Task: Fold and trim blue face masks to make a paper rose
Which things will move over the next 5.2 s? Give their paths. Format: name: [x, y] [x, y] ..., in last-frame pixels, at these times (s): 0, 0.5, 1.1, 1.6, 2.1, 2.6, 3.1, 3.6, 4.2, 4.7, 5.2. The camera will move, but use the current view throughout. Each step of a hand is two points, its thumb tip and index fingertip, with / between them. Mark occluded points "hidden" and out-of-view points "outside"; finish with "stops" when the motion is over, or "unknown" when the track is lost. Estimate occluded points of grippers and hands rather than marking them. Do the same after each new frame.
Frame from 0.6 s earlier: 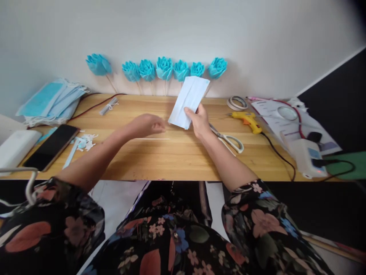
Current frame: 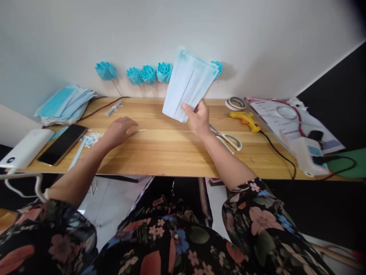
small stack of trimmed pale blue face masks: [188, 86] [181, 98] [176, 111] [176, 106] [177, 108] [169, 103] [170, 107] [172, 105] [173, 103] stops
thin wooden skewer: [125, 131] [115, 129] stops
left hand: [137, 130]/[137, 128] [168, 115]/[162, 94] [171, 116]/[170, 112] [171, 113]/[170, 110] [174, 118]/[174, 120] [168, 112]/[169, 113] [170, 114]/[169, 115] [170, 117]/[169, 116] [166, 110]/[165, 107] stops
right hand: [183, 103]/[183, 98] [177, 111]/[178, 112] [176, 114]/[178, 110] [176, 112]/[178, 108] [174, 113]/[176, 105] [177, 113]/[177, 113] [177, 114]/[178, 115] [176, 115]/[177, 115] [178, 114]/[178, 114] [178, 113]/[179, 112] [177, 114]/[178, 111]

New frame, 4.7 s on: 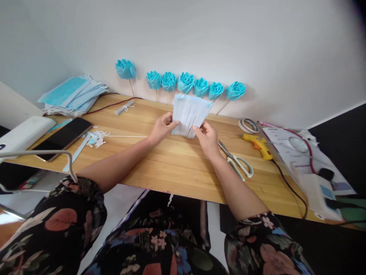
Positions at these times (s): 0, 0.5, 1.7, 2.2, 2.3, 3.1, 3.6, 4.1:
left hand: [182, 122]/[177, 121] [180, 121]/[178, 119] [179, 120]/[177, 121] [179, 120]/[174, 124] [179, 118]/[175, 121] [181, 125]/[177, 128] [181, 126]/[176, 130] [182, 127]/[179, 125]
right hand: [193, 126]/[193, 125] [192, 128]/[192, 124] [192, 126]/[193, 125] [191, 129]/[192, 132] [192, 127]/[193, 131] [190, 129]/[192, 133] [189, 130]/[191, 136] [187, 132]/[192, 138]

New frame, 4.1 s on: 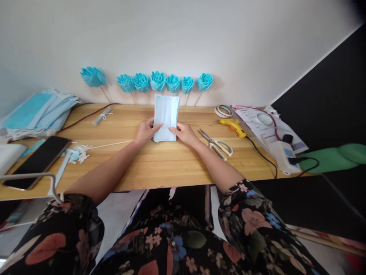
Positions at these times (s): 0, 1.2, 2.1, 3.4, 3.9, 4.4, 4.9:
left hand: [164, 124]/[161, 123] [159, 117]/[159, 113] [161, 121]/[162, 120] [160, 123]/[159, 124] [159, 120]/[160, 120] [159, 119]/[161, 119] [157, 117]/[160, 118]
right hand: [170, 128]/[175, 133] [170, 127]/[172, 130] [172, 125]/[172, 124] [215, 150]/[213, 142] [190, 129]/[191, 120] [171, 124]/[174, 128] [172, 124]/[174, 129]

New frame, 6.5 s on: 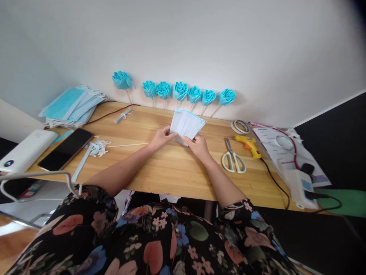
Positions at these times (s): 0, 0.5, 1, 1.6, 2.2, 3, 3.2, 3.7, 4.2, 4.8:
left hand: [178, 134]/[177, 131] [178, 132]/[175, 132] [177, 130]/[172, 133] [178, 134]/[176, 130] [176, 130]/[174, 130] [178, 131]/[177, 126] [178, 131]/[174, 132] [173, 123]/[174, 129] [178, 131]/[176, 130] [180, 135]/[179, 127]
right hand: [183, 137]/[183, 138] [184, 136]/[186, 141] [184, 135]/[186, 139] [184, 136]/[189, 143] [184, 136]/[188, 144] [189, 133]/[191, 140] [186, 135]/[189, 140] [186, 136]/[190, 142] [187, 135]/[190, 141] [184, 137]/[184, 136]

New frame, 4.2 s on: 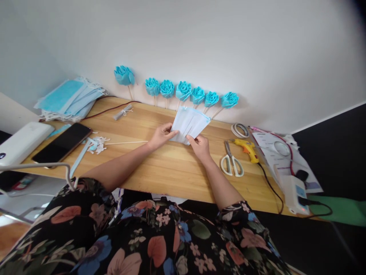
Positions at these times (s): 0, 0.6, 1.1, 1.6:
right hand: [187, 136]/[190, 142] [184, 138]/[184, 137] [185, 137]/[188, 143] [185, 137]/[190, 144]

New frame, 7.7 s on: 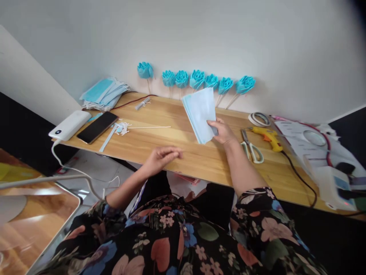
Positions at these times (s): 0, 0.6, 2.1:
small stack of trimmed pale blue face masks: [201, 115] [205, 114] [215, 110]
left hand: [179, 154]/[185, 153] [158, 127]/[158, 128] [166, 124]/[167, 118]

